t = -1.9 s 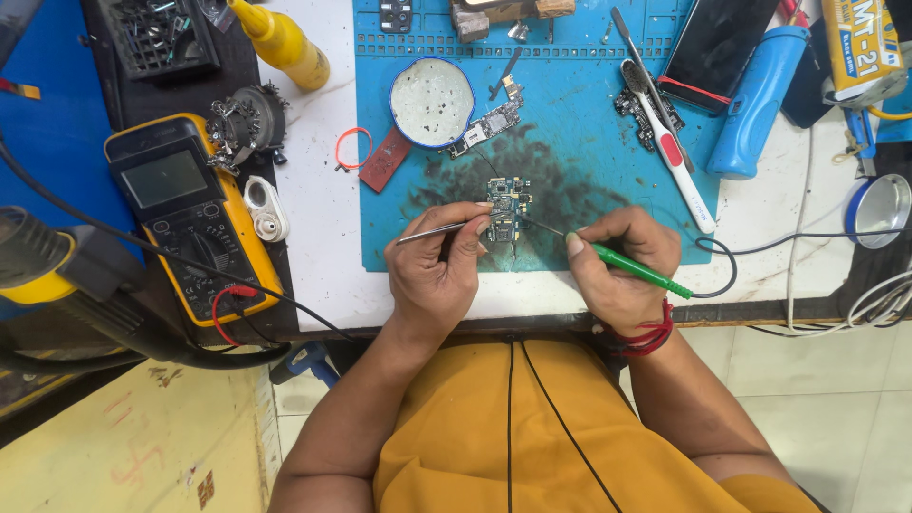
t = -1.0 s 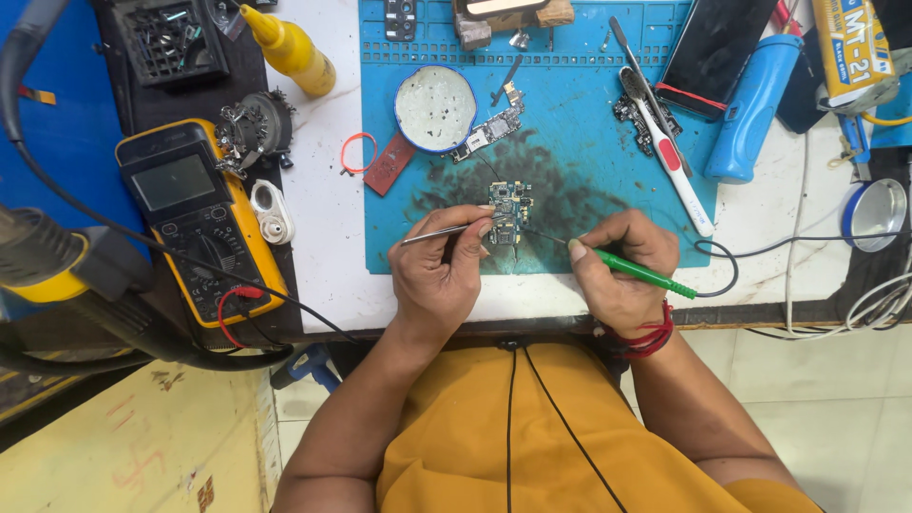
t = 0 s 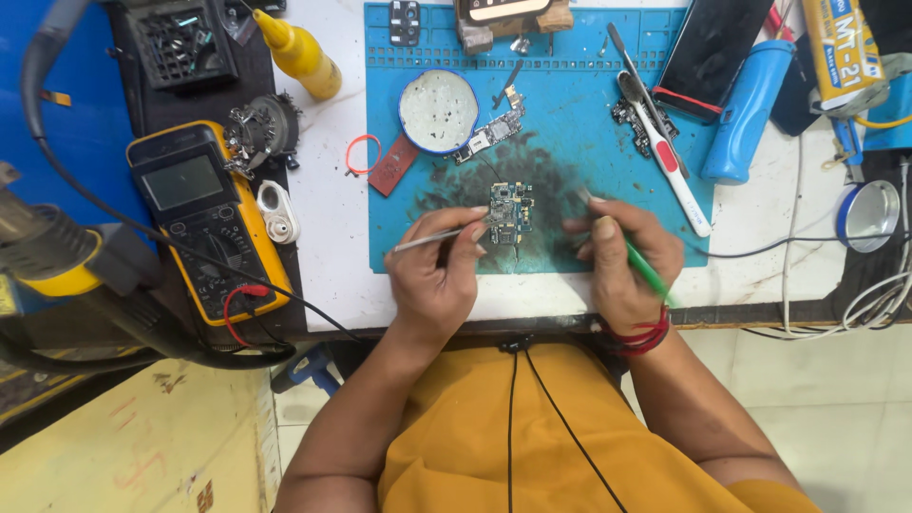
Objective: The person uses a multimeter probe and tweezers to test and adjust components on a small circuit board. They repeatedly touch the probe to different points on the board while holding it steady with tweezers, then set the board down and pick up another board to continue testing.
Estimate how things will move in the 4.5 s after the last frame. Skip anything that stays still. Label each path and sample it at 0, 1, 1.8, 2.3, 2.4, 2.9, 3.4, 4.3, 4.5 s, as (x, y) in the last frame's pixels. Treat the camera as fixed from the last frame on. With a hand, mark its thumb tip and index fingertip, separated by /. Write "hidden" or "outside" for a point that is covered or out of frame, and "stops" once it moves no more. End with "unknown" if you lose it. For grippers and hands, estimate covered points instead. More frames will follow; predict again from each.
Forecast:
green-handled soldering probe: (633, 255) (597, 270) (593, 265) (593, 267) (593, 266) (591, 269) (591, 267) stops
metal tweezers: (435, 237) (429, 212) (438, 212) stops
left hand: (477, 224)/(476, 211) (483, 205)/(477, 199) stops
right hand: (588, 227)/(592, 210) (563, 249)/(579, 244) (560, 245)/(576, 244) stops

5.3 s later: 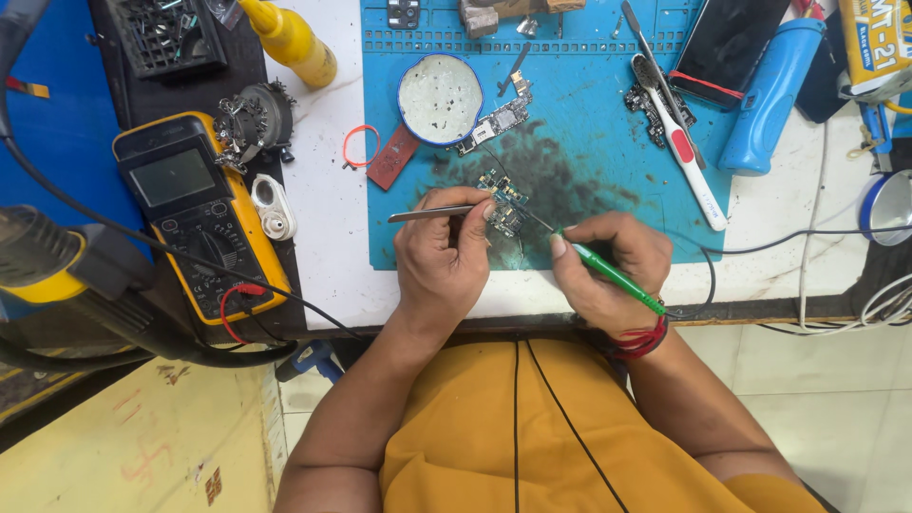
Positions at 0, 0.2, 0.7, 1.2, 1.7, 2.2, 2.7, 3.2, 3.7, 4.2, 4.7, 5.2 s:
green-handled soldering probe: (591, 259) (586, 257) (588, 258) (583, 260) (583, 259) (587, 260) (595, 263) (595, 275) (589, 278) (595, 282) (610, 257) (626, 259)
metal tweezers: (437, 212) (435, 212) (431, 212) (432, 215) (432, 214) (435, 212) (420, 222) (384, 226) (384, 226) (396, 227) (409, 227) (423, 228)
small dark green circuit board: (503, 202) (501, 202) (500, 203) (501, 206) (502, 205) (502, 205) (493, 215) (490, 228) stops
left hand: (489, 202)/(483, 197) (488, 202)/(483, 195) (483, 198)/(479, 193) (482, 200)/(479, 196) (484, 202)/(478, 197) (484, 202)/(479, 194) (465, 218)/(461, 206) outside outside (461, 294)/(448, 255) (389, 246)/(383, 230) (444, 252)/(437, 233)
right hand: (559, 236)/(576, 235) (554, 237)/(572, 236) (554, 238)/(572, 238) (552, 240)/(569, 237) (551, 238)/(569, 236) (554, 238)/(570, 238) (561, 237)/(578, 238) (565, 246)/(581, 241) (560, 244)/(574, 238) (564, 259)/(580, 244) (580, 245)/(588, 233) (599, 240)/(604, 228)

